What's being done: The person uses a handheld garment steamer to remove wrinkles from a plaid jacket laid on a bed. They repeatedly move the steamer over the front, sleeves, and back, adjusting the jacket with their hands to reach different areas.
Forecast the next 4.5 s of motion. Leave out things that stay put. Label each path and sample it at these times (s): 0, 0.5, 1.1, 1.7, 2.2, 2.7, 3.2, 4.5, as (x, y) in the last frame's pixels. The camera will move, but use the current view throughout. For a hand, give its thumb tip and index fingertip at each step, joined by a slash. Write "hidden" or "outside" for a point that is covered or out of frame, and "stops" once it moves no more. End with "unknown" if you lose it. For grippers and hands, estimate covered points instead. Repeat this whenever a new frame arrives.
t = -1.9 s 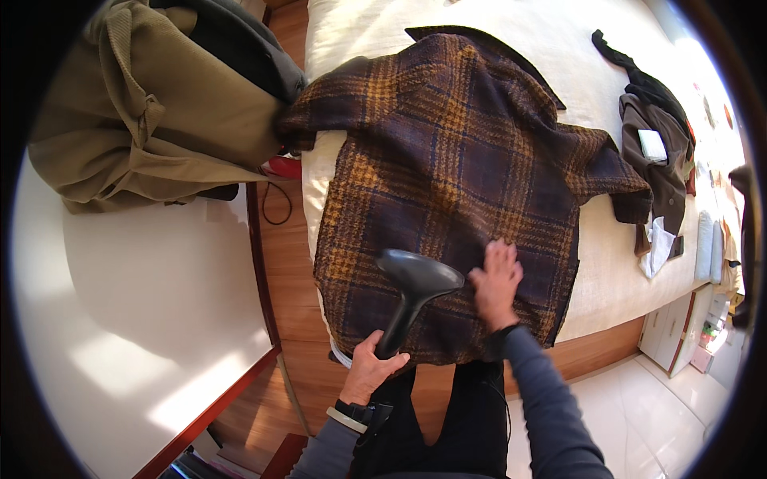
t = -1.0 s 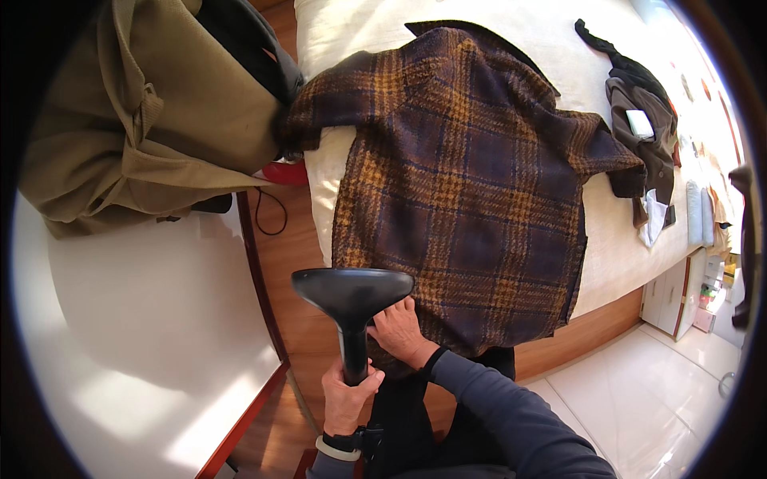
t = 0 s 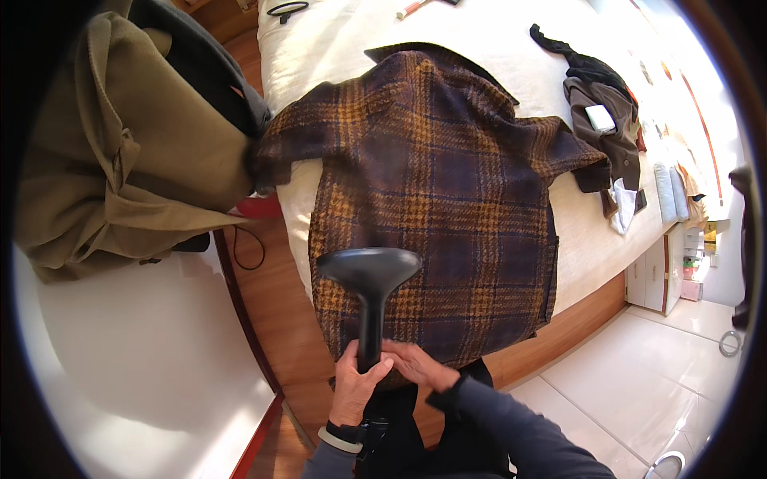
black garment steamer head with hose: (372, 285) (437, 257) (455, 111) (456, 94) (413, 178) (467, 173) (493, 131) (461, 163)
left hand: (389, 359)/(380, 349) (377, 283)/(335, 250) (362, 265)/(300, 226) (362, 274)/(299, 233) (368, 272)/(301, 233) (365, 273)/(298, 236) (359, 274)/(296, 236) (359, 272)/(293, 234)
right hand: (381, 362)/(373, 338) (415, 315)/(418, 309) (441, 137)/(446, 148) (441, 121)/(445, 132) (412, 212)/(421, 218) (458, 209)/(461, 215) (475, 168)/(478, 178) (438, 201)/(441, 211)

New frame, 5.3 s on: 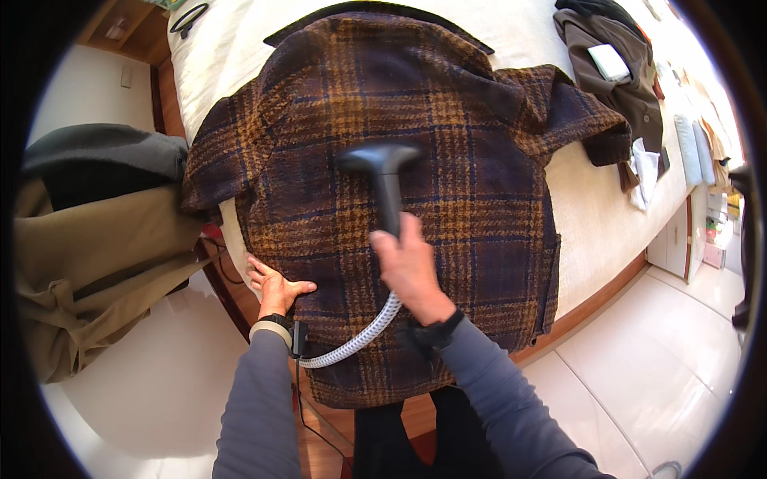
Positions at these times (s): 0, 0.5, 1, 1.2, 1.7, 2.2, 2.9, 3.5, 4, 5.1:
black garment steamer head with hose: (383, 174) (399, 238) (348, 281) (491, 334) (408, 320) (347, 296) (350, 414) (338, 378) (303, 166) (440, 213)
left hand: (315, 288)/(244, 256) (316, 277)/(255, 247) (308, 258)/(245, 230) (305, 253)/(243, 228) (298, 251)/(238, 225) (267, 322)/(266, 278) (217, 349)/(221, 322) (242, 268)/(226, 225) (254, 178)/(256, 145) (306, 120)/(318, 91)
right hand: (384, 235)/(399, 228) (403, 294)/(415, 292) (349, 335)/(366, 332) (443, 349)/(441, 353) (371, 362)/(378, 359) (312, 349)/(344, 330) (338, 446)/(357, 429) (313, 427)/(342, 404) (280, 220)/(315, 195) (392, 246)/(427, 244)

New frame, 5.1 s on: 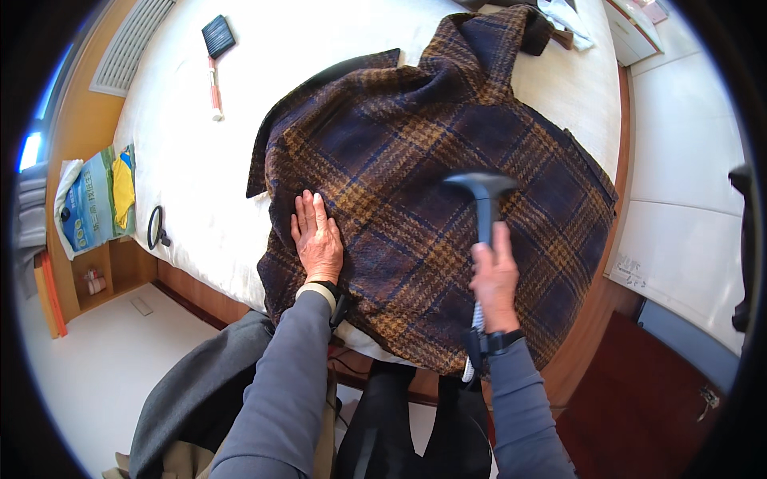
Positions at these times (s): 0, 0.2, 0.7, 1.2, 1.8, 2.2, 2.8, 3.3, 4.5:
black garment steamer head with hose: (484, 196) (483, 197) (442, 128) (342, 136) (404, 178) (462, 160) (433, 172) (461, 161) (569, 268)
right hand: (476, 248)/(494, 223) (475, 260)/(497, 231) (441, 189)/(459, 166) (359, 180)/(377, 146) (426, 227)/(442, 191) (465, 228)/(487, 195) (452, 231)/(470, 199) (466, 236)/(483, 204) (535, 314)/(551, 302)

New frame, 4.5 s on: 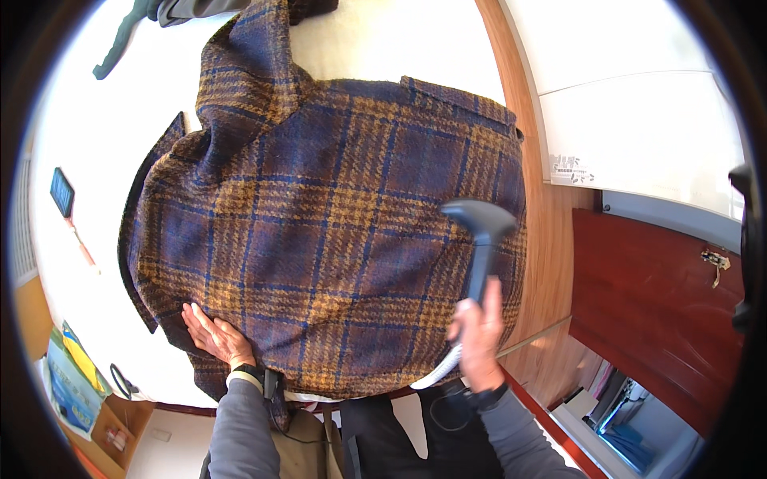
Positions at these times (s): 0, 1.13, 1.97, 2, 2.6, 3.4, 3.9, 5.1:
black garment steamer head with hose: (483, 232) (471, 271) (537, 302) (522, 300) (536, 280) (459, 258) (484, 306) (411, 372)
left hand: (215, 318)/(191, 302) (208, 311)/(187, 297) (366, 362)/(303, 332) (366, 364)/(303, 333) (368, 367)/(301, 333) (374, 365)/(307, 333) (345, 357)/(300, 329) unknown
right hand: (462, 306)/(480, 278) (464, 333)/(473, 308) (518, 344)/(524, 329) (502, 353)/(511, 333) (515, 330)/(521, 310) (465, 327)/(480, 290) (506, 352)/(508, 321) (457, 409)/(443, 380)

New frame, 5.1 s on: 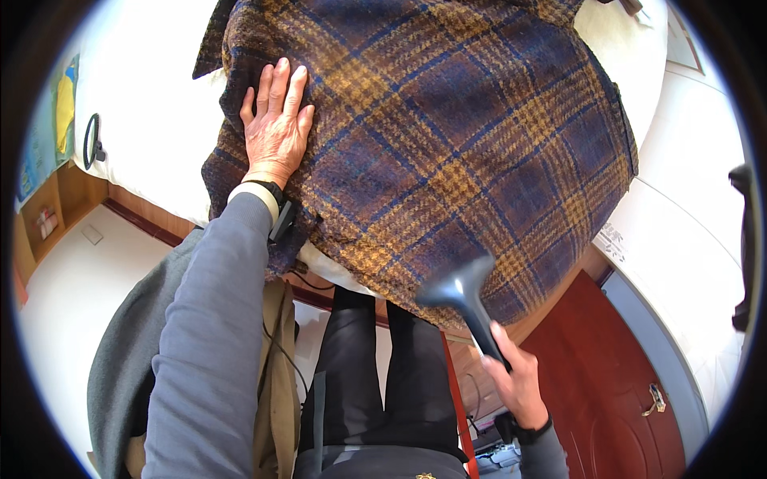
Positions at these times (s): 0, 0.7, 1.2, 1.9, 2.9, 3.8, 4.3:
black garment steamer head with hose: (464, 296) (525, 296) (392, 72) (559, 172) (527, 205) (536, 268) (626, 194)
right hand: (484, 358)/(495, 320) (536, 348)/(544, 321) (433, 148)/(443, 108) (553, 250)/(566, 223) (534, 275)/(546, 237) (548, 310)/(556, 279) (609, 235)/(615, 211)

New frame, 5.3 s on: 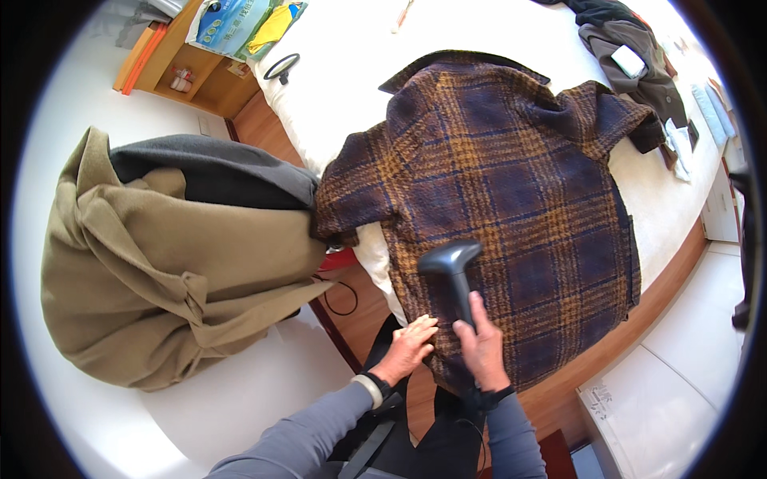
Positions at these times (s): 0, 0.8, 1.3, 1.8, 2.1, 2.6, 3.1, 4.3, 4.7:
black garment steamer head with hose: (453, 267) (520, 179) (436, 126) (373, 180) (408, 113) (380, 149) (337, 240) (339, 230) (330, 216)
left hand: (430, 350)/(436, 321) (354, 210)/(351, 198) (339, 260)/(341, 239) (325, 254)/(328, 237) (341, 275)/(341, 257) (330, 274)/(328, 260) (323, 294)/(322, 282) (279, 281)/(281, 275) (271, 273)/(274, 267)
right hand: (466, 323)/(485, 292) (493, 221)/(521, 210) (423, 174)/(449, 158) (381, 226)/(399, 193) (398, 160)/(422, 141) (383, 197)/(402, 167) (350, 282)/(360, 245) (364, 274)/(371, 240) (357, 250)/(366, 222)

